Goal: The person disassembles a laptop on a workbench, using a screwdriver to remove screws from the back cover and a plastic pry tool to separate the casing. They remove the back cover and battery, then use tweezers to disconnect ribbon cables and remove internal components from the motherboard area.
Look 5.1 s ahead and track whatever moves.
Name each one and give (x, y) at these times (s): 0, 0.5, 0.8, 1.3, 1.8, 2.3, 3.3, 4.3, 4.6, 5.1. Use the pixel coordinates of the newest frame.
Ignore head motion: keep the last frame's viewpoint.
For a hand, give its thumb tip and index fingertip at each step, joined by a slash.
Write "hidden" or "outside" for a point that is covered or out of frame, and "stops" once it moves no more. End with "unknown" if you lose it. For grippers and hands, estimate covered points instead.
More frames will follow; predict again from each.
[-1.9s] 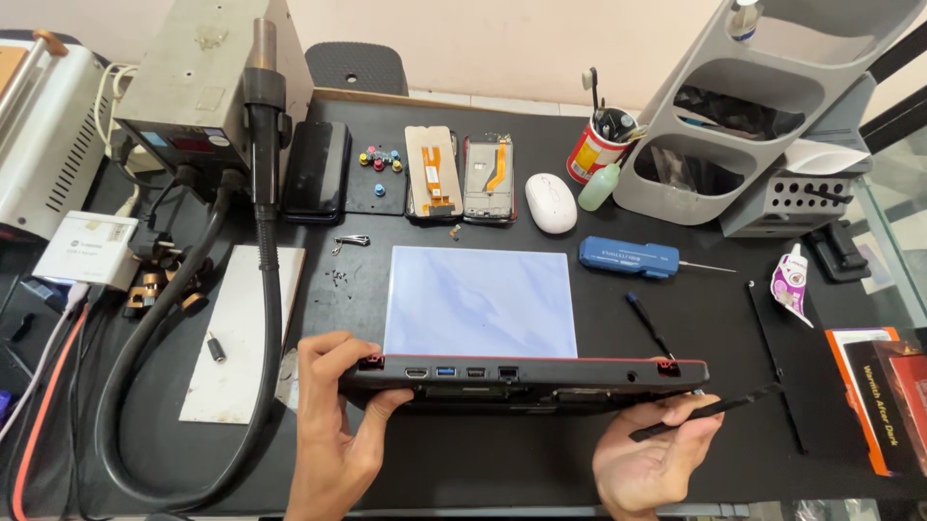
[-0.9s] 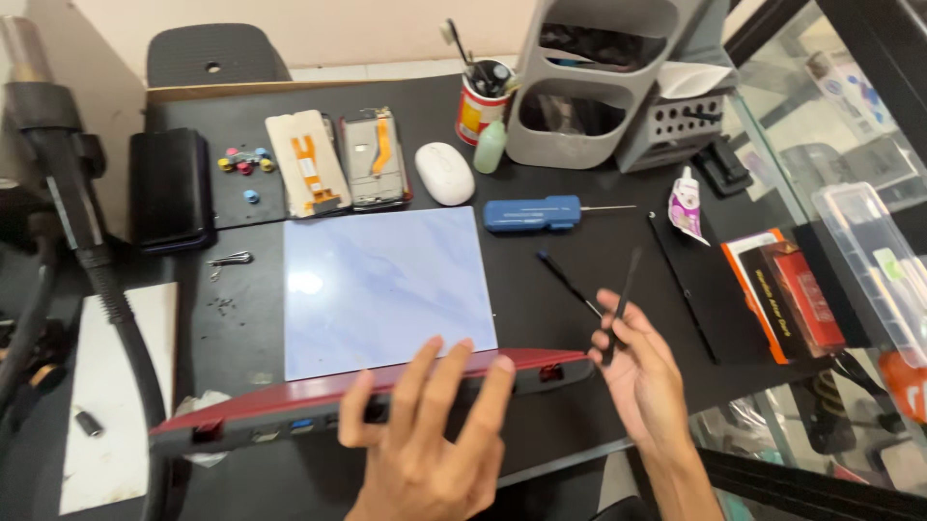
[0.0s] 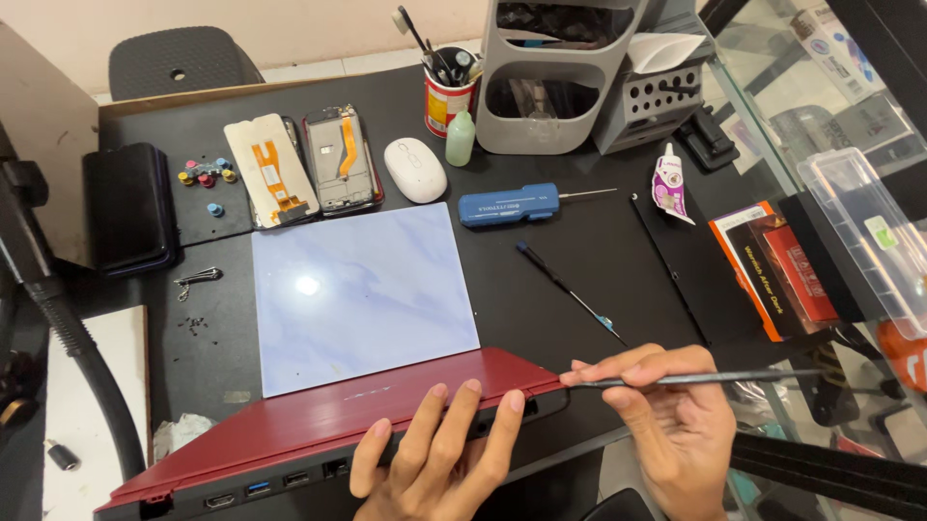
red laptop: (348, 423) (340, 416) (329, 417) (318, 426) (362, 408) (362, 412) (404, 398) (342, 398) (348, 388) (353, 396)
black laptop back cover: (319, 479) (326, 460) (323, 449) (321, 448) (373, 425) (373, 426) (419, 410) (343, 412) (353, 398) (362, 409)
black plastic pry tool: (692, 379) (644, 329) (657, 389) outside (326, 508) (38, 501) outside hidden (534, 310) (487, 341)
left hand: (478, 409)/(511, 399) (493, 400)/(510, 388) (488, 403)/(504, 382) (425, 429)/(441, 416) (290, 446)/(253, 421) (301, 442)/(179, 459) (302, 426)/(142, 453) (291, 419)/(103, 458) (286, 410)/(158, 410) (288, 414)/(160, 419)
right hand: (614, 388)/(633, 374) (604, 357)/(612, 337) (597, 374)/(618, 362) (491, 420)/(495, 415) (466, 394)/(467, 385) (309, 433)/(301, 410) (215, 446)/(203, 428) (494, 268)/(508, 251) (575, 315)/(568, 293) (562, 345)/(563, 317)

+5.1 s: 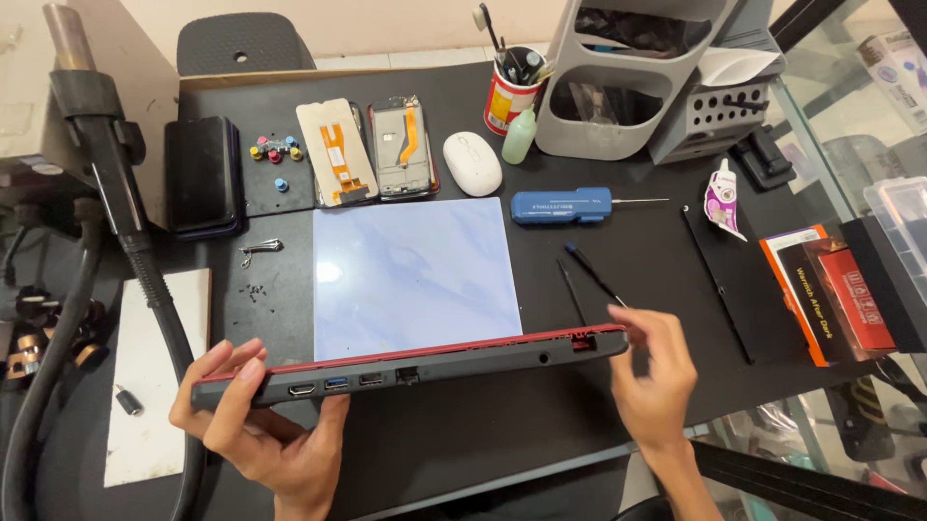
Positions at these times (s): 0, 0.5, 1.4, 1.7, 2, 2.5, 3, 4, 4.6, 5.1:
red laptop: (413, 363) (419, 345) (427, 319) (434, 327) (429, 328) (433, 324) (434, 318) (442, 326) (430, 318) (430, 318)
black laptop back cover: (420, 376) (426, 362) (435, 338) (444, 338) (442, 338) (453, 332) (430, 331) (425, 337) (467, 359) (495, 326)
left hand: (354, 374)/(247, 362) (350, 367)/(229, 371) (342, 317)/(299, 296) (359, 326)/(308, 298) (394, 339)/(334, 298) (443, 354)/(396, 296) (545, 399)/(566, 318) (554, 407)/(585, 338) (592, 510)/(656, 455) (475, 381)/(549, 153)
right hand: (612, 336)/(616, 308) (576, 341)/(599, 331) (538, 276)/(551, 278) (542, 276)/(554, 279) (543, 277)/(557, 281) (544, 276)/(555, 283) (547, 272)/(547, 279) (585, 337)/(602, 325) (607, 335)/(604, 320) (613, 340)/(592, 312)

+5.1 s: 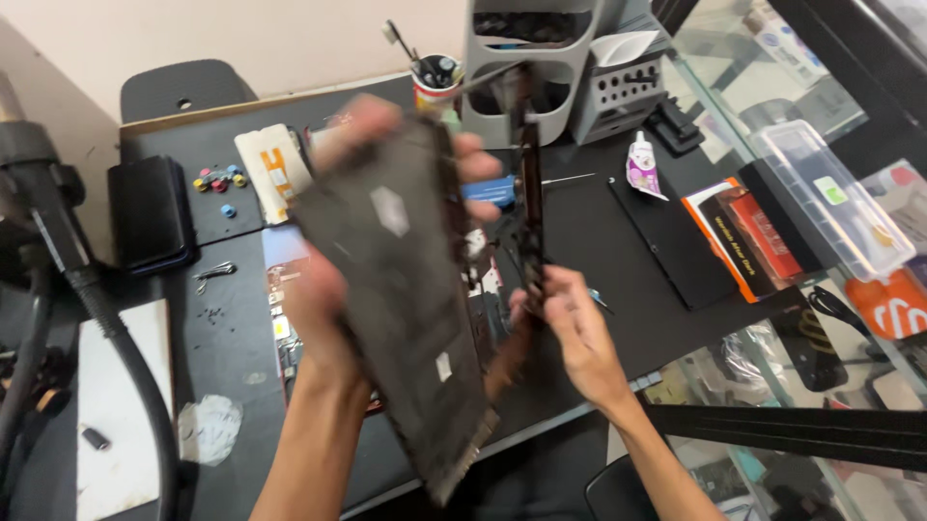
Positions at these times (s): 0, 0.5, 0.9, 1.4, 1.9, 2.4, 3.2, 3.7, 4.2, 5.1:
black laptop back cover: (413, 289) (478, 297) (376, 268) (554, 329) (527, 323) (508, 318) (509, 314) (510, 311) (507, 312) (544, 356)
black laptop access panel: (669, 243) (669, 243) (669, 243) (688, 254) (617, 297) (575, 294) (568, 289) (568, 292) (570, 290) (613, 375)
left hand: (315, 276)/(394, 114) (455, 345)/(452, 313) (409, 316)/(404, 295) (497, 340)/(547, 307) (509, 341)/(544, 315) (495, 343)/(523, 320) (495, 346)/(519, 326) (498, 340)/(522, 321) (496, 344)/(517, 324) (502, 375)/(537, 353)
right hand: (546, 300)/(527, 280) (630, 293)/(613, 286) (656, 288)/(698, 261) (706, 310)/(714, 293) (602, 383)/(662, 301) (575, 369)/(629, 292) (557, 369)/(618, 298) (558, 368)/(621, 306) (564, 366)/(638, 310) (600, 283)/(586, 275)

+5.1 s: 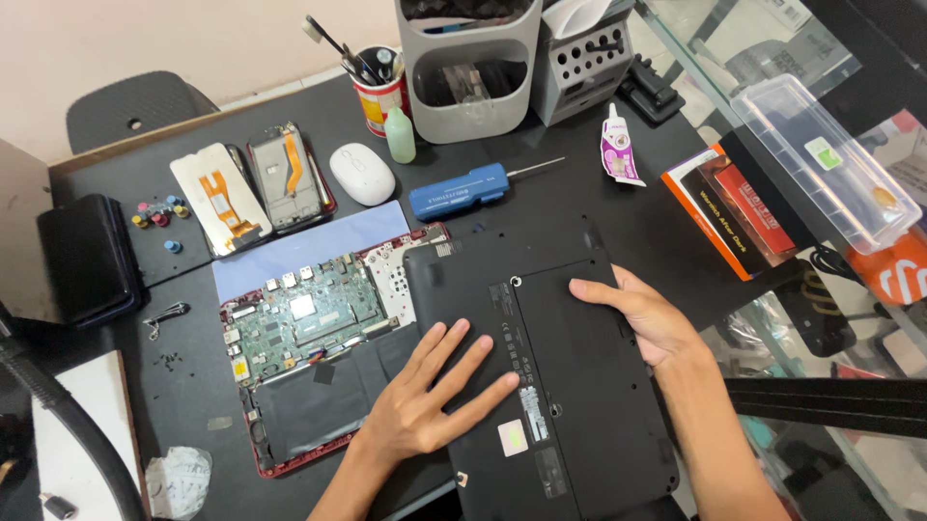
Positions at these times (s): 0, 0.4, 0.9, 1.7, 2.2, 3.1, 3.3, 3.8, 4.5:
black laptop back cover: (521, 369) (516, 371) (476, 395) (459, 394) (456, 387) (439, 377) (433, 358) (402, 311) (419, 353)
black laptop access panel: (594, 388) (581, 387) (542, 408) (524, 392) (519, 393) (478, 330) (469, 318) (413, 261) (429, 298)
left hand: (477, 396)/(510, 372) (403, 387)/(476, 325) (429, 361)/(411, 321) (425, 364)/(430, 340) (419, 367)/(419, 341) (400, 339)/(406, 299) (392, 329)/(395, 299) (300, 296)/(301, 270) (326, 337)/(332, 319)
right hand: (577, 283)/(565, 272) (571, 292)/(557, 271) (538, 329)/(528, 299) (463, 352)/(528, 247) (484, 315)/(506, 267) (405, 306)/(397, 263) (392, 297)/(388, 226) (532, 241)/(525, 216) (523, 254)/(509, 235)

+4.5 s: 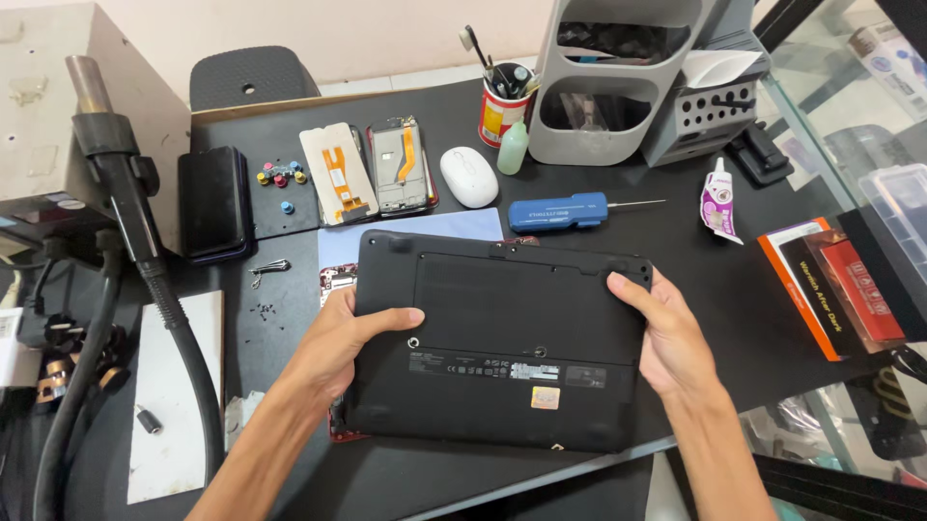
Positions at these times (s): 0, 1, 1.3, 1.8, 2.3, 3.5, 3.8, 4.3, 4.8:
black laptop back cover: (495, 355) (479, 416) (472, 452) (457, 480) (439, 485) (677, 370) (742, 403) (753, 309) (765, 303)
black laptop access panel: (514, 304) (489, 369) (472, 411) (453, 435) (443, 440) (745, 358) (808, 392) (799, 290) (823, 290)
purple and white glue tube: (720, 203) (720, 203) (720, 203) (720, 203) (720, 203) (720, 203) (728, 189) (797, 209) (759, 283)
left hand: (414, 320)/(416, 304) (402, 346)/(414, 321) (426, 388)/(428, 367) (470, 387)/(455, 377) (466, 367)/(443, 342) (544, 350)/(549, 349) (607, 337)/(611, 345) (661, 264)/(667, 279) (653, 258)/(649, 277)
right hand: (615, 280)/(600, 259) (599, 307)/(585, 296) (576, 328)/(557, 306) (539, 345)/(521, 324) (536, 332)/(519, 319) (757, 292)/(749, 277) (749, 249)/(741, 230) (792, 313)/(814, 265) (681, 387)/(747, 321)

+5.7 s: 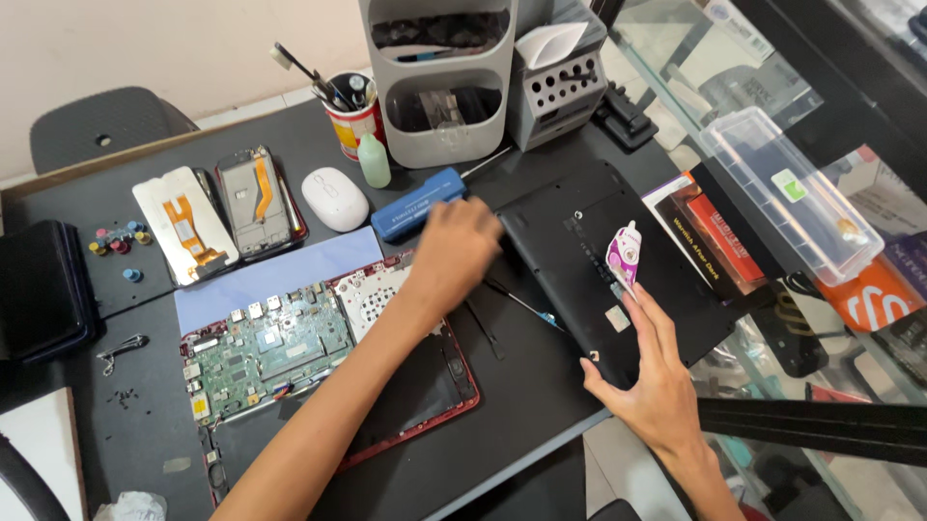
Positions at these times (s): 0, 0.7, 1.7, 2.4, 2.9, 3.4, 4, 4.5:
black laptop back cover: (608, 272) (609, 282) (571, 323) stops
black laptop access panel: (652, 260) (652, 268) (586, 309) stops
thin dark precision screwdriver: (514, 300) (518, 312) (420, 348) (458, 302) (480, 306) (466, 319) (438, 314) (458, 312)
purple and white glue tube: (624, 256) (607, 257) (495, 199) stops
left hand: (493, 251)/(491, 227) (477, 279)/(505, 262) (399, 311)/(422, 293) (427, 312)/(425, 274) (472, 332)/(479, 304) (459, 340)/(468, 307) (449, 336)/(464, 304) (449, 344)/(464, 316)
right hand: (585, 368)/(626, 292) (578, 363)/(605, 295) (476, 299)/(458, 271) (493, 289)/(509, 241) (497, 312)/(537, 258) (483, 319)/(518, 276) (467, 290)/(497, 262) (473, 303)/(508, 279)

